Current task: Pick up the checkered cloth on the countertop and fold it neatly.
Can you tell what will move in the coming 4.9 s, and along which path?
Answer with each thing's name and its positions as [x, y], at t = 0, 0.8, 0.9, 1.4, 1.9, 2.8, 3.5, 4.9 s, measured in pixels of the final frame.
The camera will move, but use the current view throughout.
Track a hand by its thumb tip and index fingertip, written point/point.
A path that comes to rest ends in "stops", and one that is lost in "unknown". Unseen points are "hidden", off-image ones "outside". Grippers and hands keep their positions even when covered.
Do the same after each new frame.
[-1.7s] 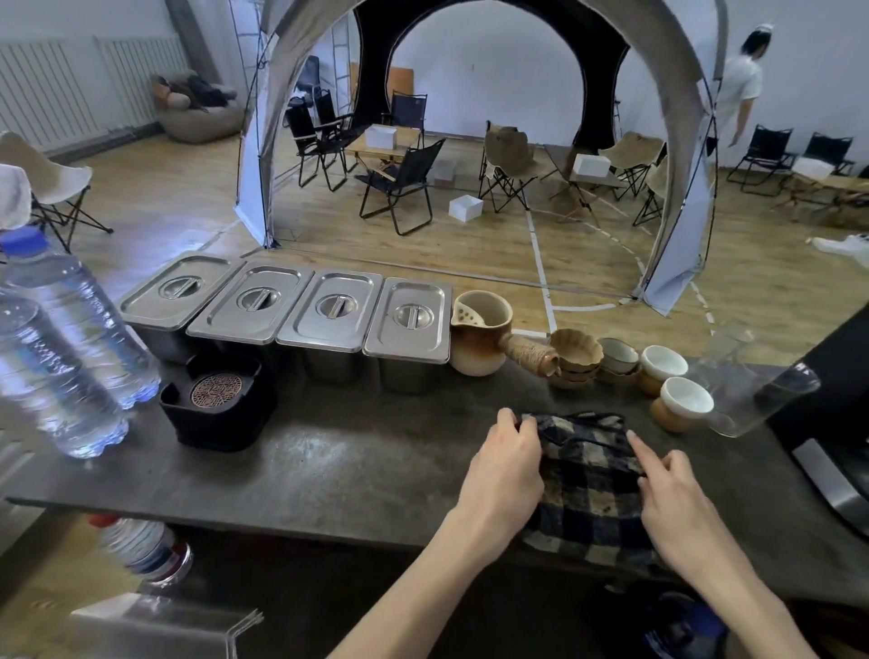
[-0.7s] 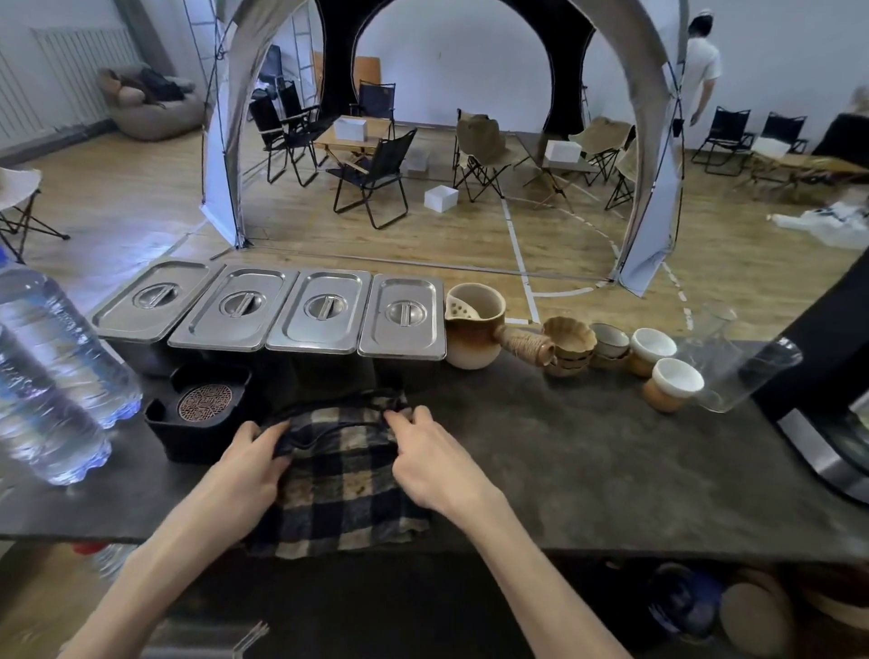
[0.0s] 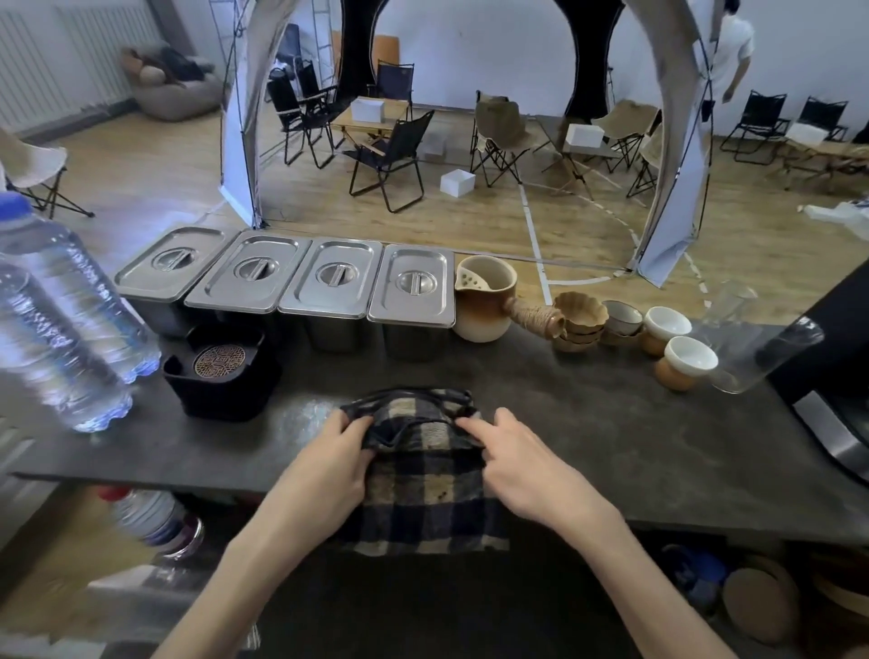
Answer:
black and beige checkered cloth: [422, 473] [612, 493] [617, 483] [622, 451] [622, 449] [633, 463] [634, 464] [642, 471]
left hand: [372, 443]/[372, 409] [560, 446]/[553, 433] [566, 438]/[560, 417] [582, 419]/[554, 363] [566, 420]/[562, 377] [533, 429]/[564, 436] [584, 455]/[587, 409] [588, 425]/[581, 419]
right hand: [491, 450]/[456, 405] [676, 471]/[639, 436] [680, 464]/[647, 431] [678, 447]/[673, 415] [666, 438]/[654, 420] [725, 483]/[714, 489] [689, 490]/[689, 442] [687, 471]/[685, 445]

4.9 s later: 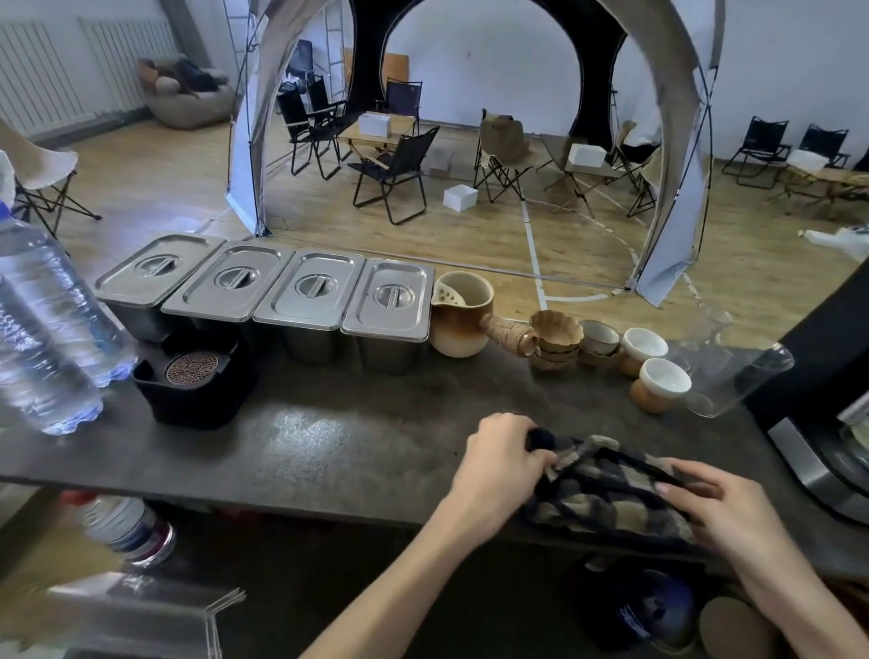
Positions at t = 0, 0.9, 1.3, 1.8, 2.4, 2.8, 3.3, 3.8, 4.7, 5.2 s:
black and beige checkered cloth: [606, 493] [363, 453] [433, 514] [564, 453] [571, 498] [463, 490] [393, 445] [369, 510] [310, 520] [529, 439]
left hand: [552, 445]/[547, 438] [319, 435]/[305, 414] [381, 487]/[366, 467] [518, 422]/[501, 403] [519, 465]/[497, 444] [417, 462]/[405, 440] [360, 455]/[373, 406] [318, 534]/[355, 473] [260, 556]/[297, 488] [485, 445]/[501, 404]
right hand: [652, 496]/[649, 469] [424, 440]/[434, 417] [499, 501]/[494, 474] [627, 454]/[625, 427] [632, 497]/[624, 480] [531, 480]/[525, 461] [420, 452]/[422, 398] [413, 557]/[396, 470] [373, 548]/[355, 474] [574, 474]/[560, 419]

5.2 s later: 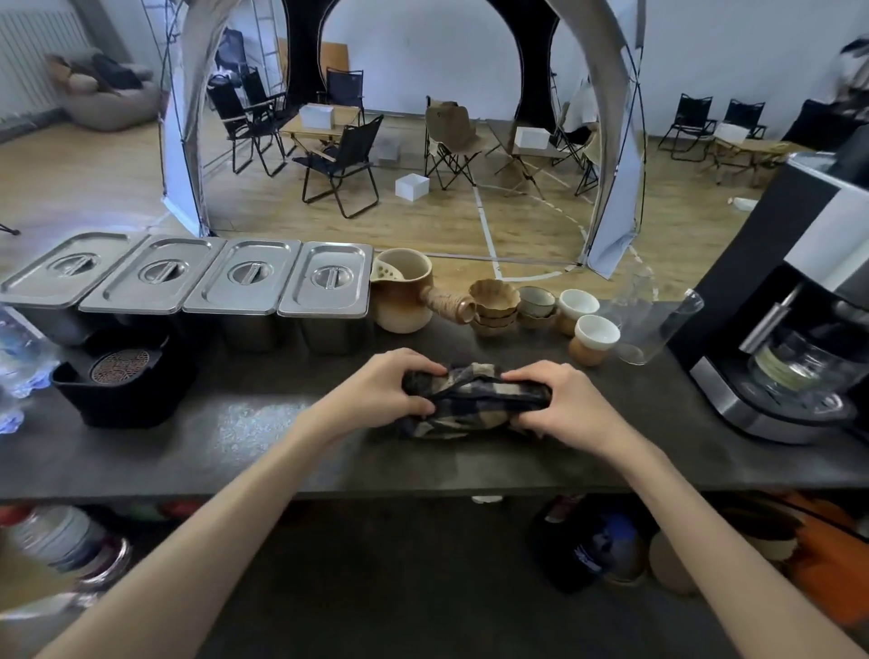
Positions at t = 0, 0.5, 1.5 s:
black and beige checkered cloth: [471, 399] [479, 445] [307, 603]
left hand: [430, 409]/[443, 369] [436, 456]/[450, 411] [268, 620]/[292, 579]
right hand: [514, 426]/[499, 377] [523, 473]/[506, 417] [339, 618]/[333, 574]

